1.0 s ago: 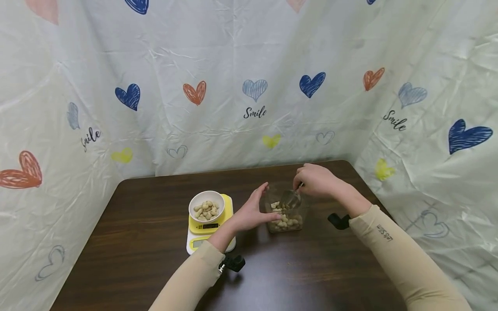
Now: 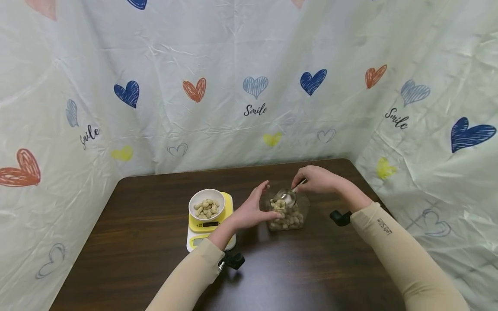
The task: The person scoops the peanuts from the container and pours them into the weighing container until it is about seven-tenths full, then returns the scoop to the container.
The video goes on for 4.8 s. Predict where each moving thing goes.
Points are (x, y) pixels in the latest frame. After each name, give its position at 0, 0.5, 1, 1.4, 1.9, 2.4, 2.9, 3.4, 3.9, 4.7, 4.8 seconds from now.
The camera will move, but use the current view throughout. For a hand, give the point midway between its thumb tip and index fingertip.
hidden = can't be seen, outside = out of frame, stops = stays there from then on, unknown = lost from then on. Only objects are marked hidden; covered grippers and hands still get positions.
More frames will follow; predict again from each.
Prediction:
metal scoop: (287, 199) (287, 197) (291, 193) (292, 191) (294, 187) (297, 187) (290, 181) (267, 182) (243, 186) (227, 186) (226, 186)
scoopful of peanuts: hidden (282, 204) (283, 201) (284, 199) (287, 195) (288, 195) (280, 186) (257, 187) (235, 189) (213, 199) (207, 206)
left hand: (281, 197) (281, 197) (282, 197) (282, 197) (281, 198) (281, 197) (269, 192) (216, 183) (201, 198) (206, 206) (207, 206)
right hand: (300, 191) (305, 187) (309, 184) (310, 182) (313, 177) (317, 179) (312, 175) (291, 177) (267, 181) (246, 180) (246, 178)

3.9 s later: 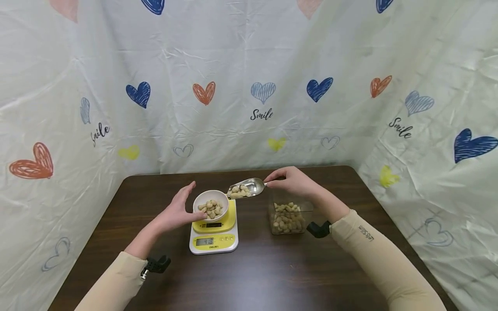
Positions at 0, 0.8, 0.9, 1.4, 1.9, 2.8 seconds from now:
metal scoop: (248, 187) (233, 187) (232, 187) (243, 182) (283, 178) (290, 204)
scoopful of peanuts: (240, 191) (218, 200) (212, 206) stops
right hand: (272, 184) (252, 181) (252, 180) (264, 176) (308, 171) (308, 197)

